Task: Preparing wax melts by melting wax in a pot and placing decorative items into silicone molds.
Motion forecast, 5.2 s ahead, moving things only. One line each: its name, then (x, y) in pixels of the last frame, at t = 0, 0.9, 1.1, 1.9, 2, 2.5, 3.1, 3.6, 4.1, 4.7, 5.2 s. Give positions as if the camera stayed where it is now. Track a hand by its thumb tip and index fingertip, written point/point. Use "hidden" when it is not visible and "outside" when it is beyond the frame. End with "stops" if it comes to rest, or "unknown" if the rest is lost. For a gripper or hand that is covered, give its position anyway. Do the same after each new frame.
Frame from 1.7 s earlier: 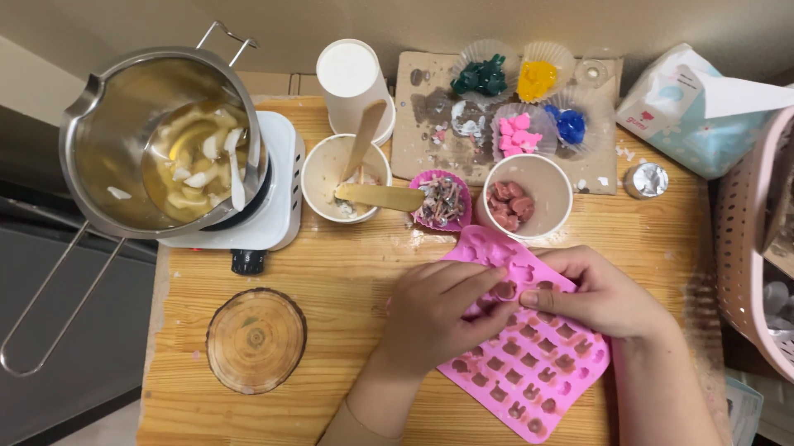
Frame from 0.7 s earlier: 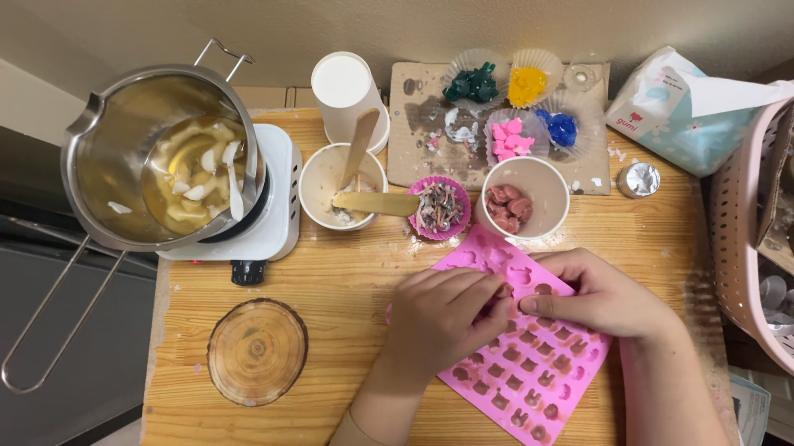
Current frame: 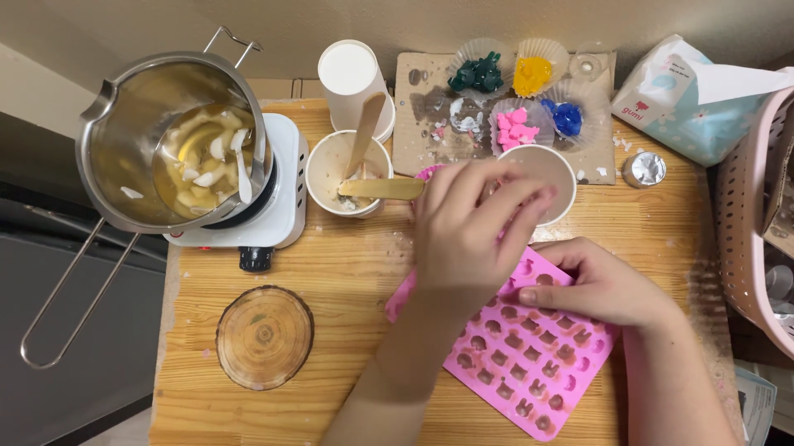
pink silicone mold: (509, 330) (522, 318) (522, 320) (523, 327) (524, 327) (520, 326) (524, 327) (513, 323) (539, 345) (507, 344) (529, 362)
left hand: (541, 196)/(535, 183) (518, 324)/(501, 275) (517, 318)/(503, 274) (515, 315)/(506, 283) (510, 309)/(505, 281) (511, 288)/(502, 276) (575, 189)/(554, 174) (451, 280)/(428, 261) (490, 391)/(492, 329) (463, 364)/(469, 331) (482, 374)/(481, 344)
right hand: (524, 301)/(510, 291) (533, 311)/(521, 298) (536, 310)/(523, 296) (534, 313)/(520, 299) (534, 314)/(522, 300) (529, 311)/(517, 299) (527, 315)/(512, 295) (542, 325)/(528, 308) (527, 330)/(524, 312) (490, 377)/(501, 345) (500, 402)/(511, 364)

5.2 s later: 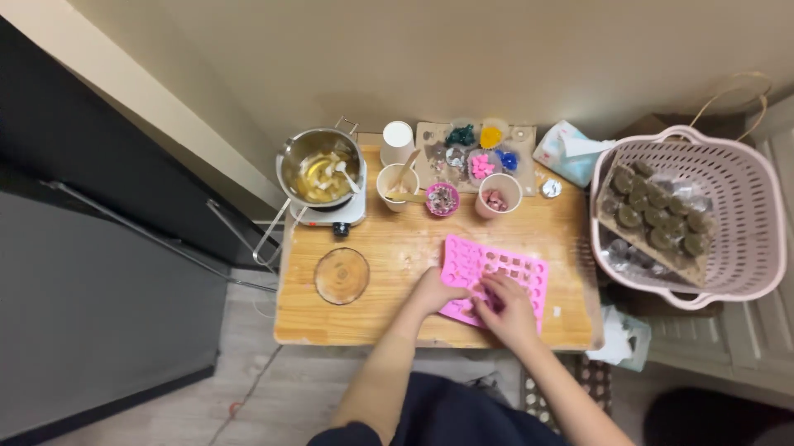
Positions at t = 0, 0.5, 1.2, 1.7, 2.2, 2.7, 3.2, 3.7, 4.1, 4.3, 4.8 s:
left hand: (468, 295)/(468, 281) (466, 291)/(465, 278) (474, 290)/(474, 282) (471, 299)/(471, 288) (471, 297)/(470, 286) (482, 301)/(480, 287) (486, 302)/(485, 291) (483, 303)/(483, 291) (480, 302)/(478, 292) (481, 302)/(480, 293) (480, 308)/(480, 298)
right hand: (475, 298)/(481, 280) (476, 293)/(481, 282) (524, 199)/(530, 190) (510, 228)/(518, 206) (509, 275)/(513, 249) (497, 311)/(496, 285) (497, 308)/(496, 289) (496, 305)/(496, 290) (506, 285)/(507, 279) (530, 231)/(533, 226) (525, 235)/(528, 221)

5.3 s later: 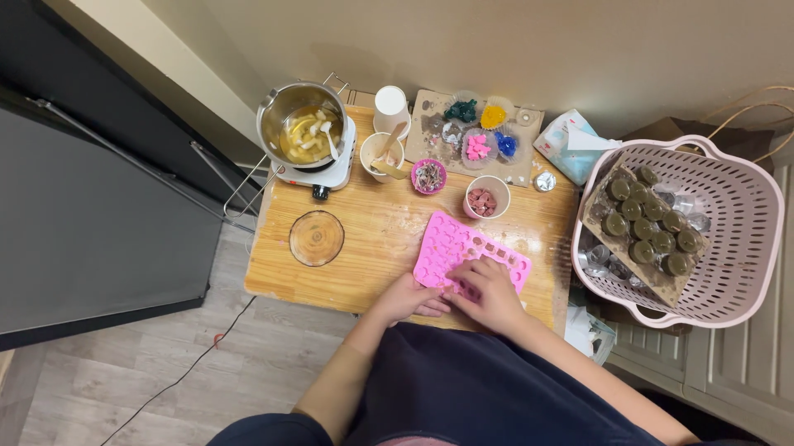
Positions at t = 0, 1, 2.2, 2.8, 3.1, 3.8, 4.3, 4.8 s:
right hand: (449, 297)/(451, 277) (456, 282)/(449, 273) (493, 209)/(492, 202) (488, 226)/(486, 219) (457, 284)/(448, 267) (462, 279)/(448, 259) (447, 285)/(446, 267) (451, 275)/(447, 267)

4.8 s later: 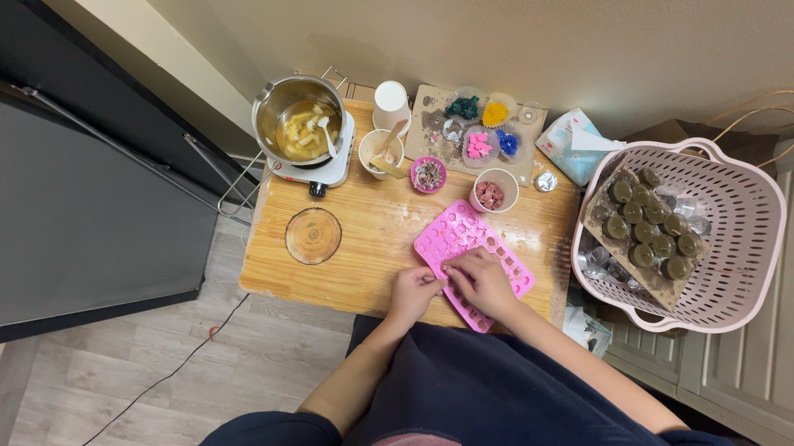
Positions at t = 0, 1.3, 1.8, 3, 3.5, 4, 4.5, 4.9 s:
left hand: (445, 282)/(444, 282) (448, 286)/(448, 281) (448, 288)/(444, 289) (445, 288)/(446, 290) (438, 282)/(438, 283) (436, 285)/(433, 286) (433, 281)/(431, 281) (427, 272)/(426, 273)
right hand: (449, 274)/(446, 266) (459, 289)/(452, 268) (456, 298)/(450, 273) (455, 284)/(450, 273) (453, 285)/(451, 269) (472, 274)/(475, 252) (490, 257)/(491, 251) (519, 187)/(519, 182)

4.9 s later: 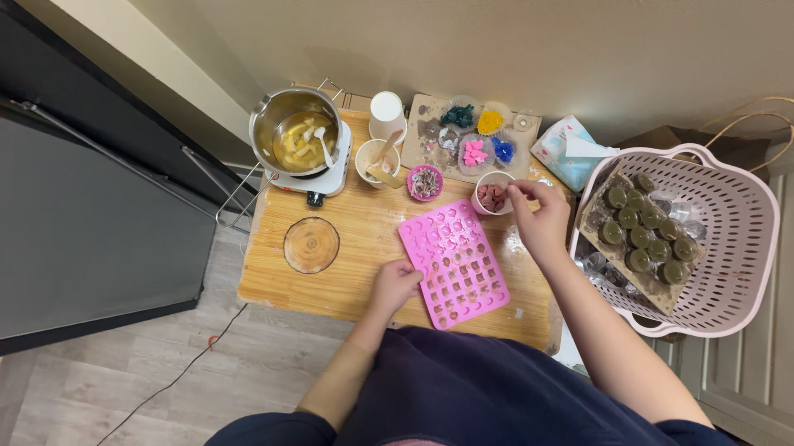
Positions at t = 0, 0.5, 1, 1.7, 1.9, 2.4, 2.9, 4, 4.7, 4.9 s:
pink silicone mold: (453, 264) (453, 264) (451, 268) (448, 266) (449, 265) (453, 269) (455, 271) (463, 277) stops
left hand: (422, 276)/(420, 278) (435, 275)/(437, 268) (436, 280)/(438, 273) (433, 279)/(435, 273) (432, 279)/(434, 272) (431, 274)/(434, 270) (441, 276)/(443, 258) (460, 283)/(449, 259) (462, 277)/(455, 264) (454, 271)/(447, 260)
right hand: (510, 191)/(511, 187) (450, 277)/(447, 258) (439, 289)/(441, 266) (446, 275)/(446, 264) (451, 270)/(449, 261) (508, 199)/(507, 190) (479, 263)/(488, 236) (469, 274)/(466, 268) stops

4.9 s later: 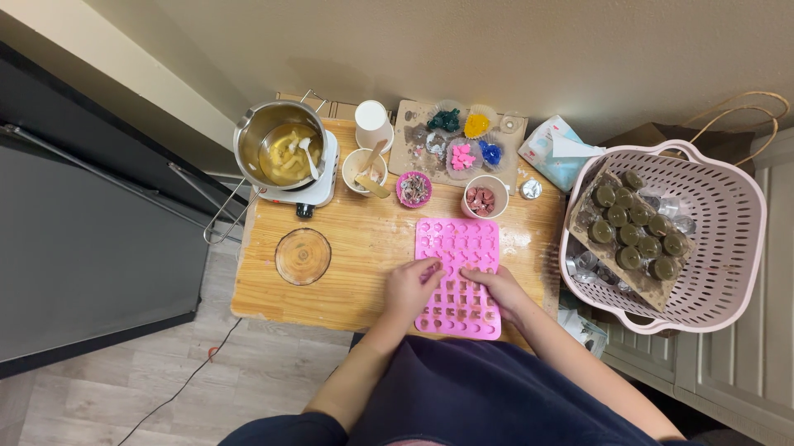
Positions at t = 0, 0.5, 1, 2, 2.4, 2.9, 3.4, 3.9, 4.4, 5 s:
small reddish-brown wax melt: hidden hidden hidden (458, 269) (468, 237) hidden hidden hidden hidden hidden
left hand: (445, 273)/(438, 262) (484, 209)/(478, 194) (455, 262)/(447, 244) (466, 278)/(461, 263) (472, 246)/(470, 232) (486, 228)/(488, 196) (475, 277)/(463, 253) (477, 274)/(471, 261) (470, 268)/(465, 256) (494, 199)/(485, 183)
right hand: (465, 272)/(460, 269) (466, 277)/(462, 275) (469, 275)/(464, 273) (471, 274)/(463, 274) (469, 273)/(463, 276) (482, 271)/(473, 273) stops

